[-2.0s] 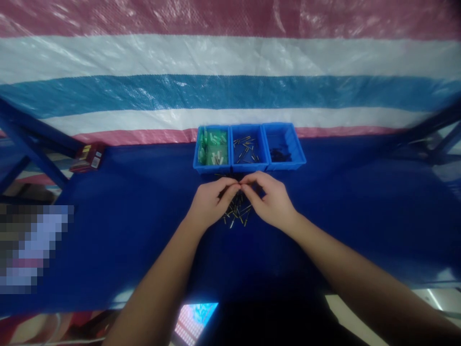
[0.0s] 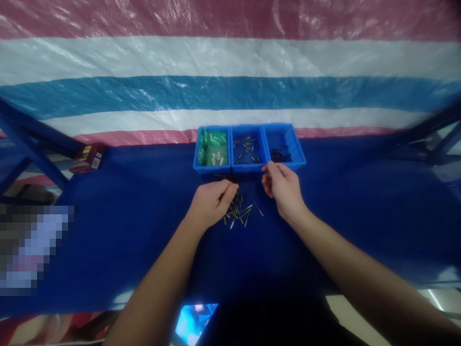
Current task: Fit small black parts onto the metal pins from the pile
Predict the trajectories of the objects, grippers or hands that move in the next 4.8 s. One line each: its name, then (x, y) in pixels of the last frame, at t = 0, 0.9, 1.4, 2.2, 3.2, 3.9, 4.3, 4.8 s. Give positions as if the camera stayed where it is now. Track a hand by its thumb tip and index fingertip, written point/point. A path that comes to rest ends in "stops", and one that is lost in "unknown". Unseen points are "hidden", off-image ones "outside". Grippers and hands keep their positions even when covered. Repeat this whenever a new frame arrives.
left hand: (235, 187)/(235, 194) (235, 187)/(235, 194) (237, 188)/(240, 183) (237, 188)/(238, 183) stops
right hand: (267, 160)/(263, 173) (251, 184)/(243, 188) (244, 184)/(255, 189) (245, 183)/(244, 181) (244, 186)/(242, 185) stops

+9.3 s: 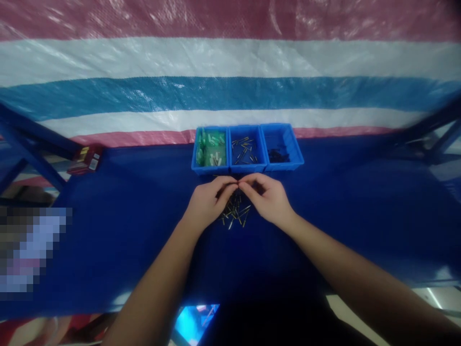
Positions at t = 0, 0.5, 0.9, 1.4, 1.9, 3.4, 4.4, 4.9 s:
right hand: (240, 185)/(239, 184) (241, 185)/(239, 185) (241, 188)/(238, 190) (242, 186)/(237, 183) (243, 184)/(241, 190) (240, 188)/(238, 191) (244, 184)/(242, 186) (244, 184)/(244, 194)

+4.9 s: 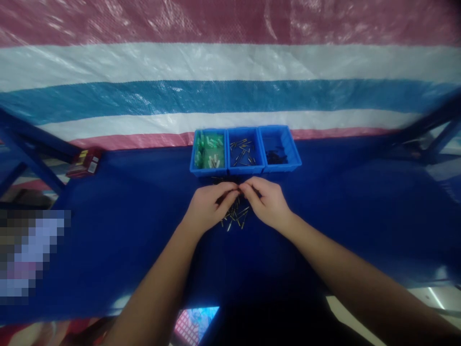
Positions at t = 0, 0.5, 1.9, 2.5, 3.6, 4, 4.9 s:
right hand: (242, 186)/(243, 196) (240, 188)/(238, 188) (240, 186)/(239, 186) (240, 188)/(237, 188) (240, 186)/(238, 187) (240, 187)/(237, 186) (242, 180)/(242, 179)

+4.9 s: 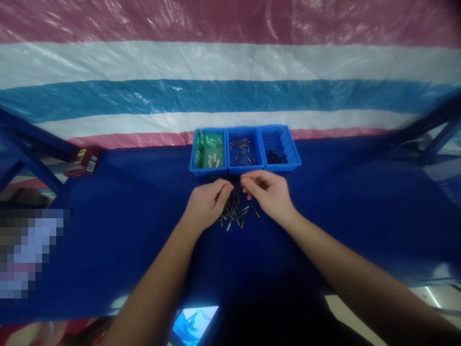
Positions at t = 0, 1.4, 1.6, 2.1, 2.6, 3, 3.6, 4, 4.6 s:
thin metal pin: (256, 210) (253, 204) (252, 195) (244, 190) (243, 186) (241, 185) (241, 186) (237, 186) (236, 186)
right hand: (241, 180)/(241, 179) (260, 210)/(252, 206) (258, 199)/(251, 195) (247, 192)/(242, 192) (243, 189)/(237, 185) (240, 187)/(235, 183) (239, 187)/(236, 185) (238, 189)/(235, 187) (237, 191)/(233, 188)

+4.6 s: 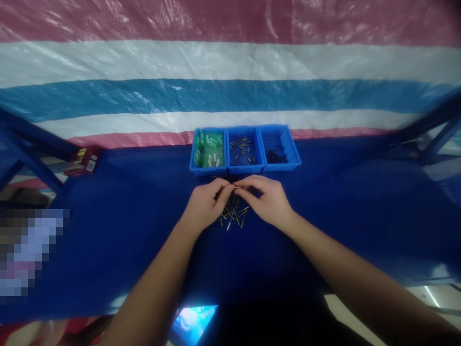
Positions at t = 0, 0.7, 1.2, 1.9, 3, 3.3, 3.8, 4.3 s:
right hand: (237, 190)/(233, 187) (238, 186)/(236, 188) (239, 187)/(235, 187) (238, 190)/(232, 186) (242, 186)/(235, 184) (240, 187)/(237, 184) (240, 187)/(240, 194) (238, 190)/(236, 189)

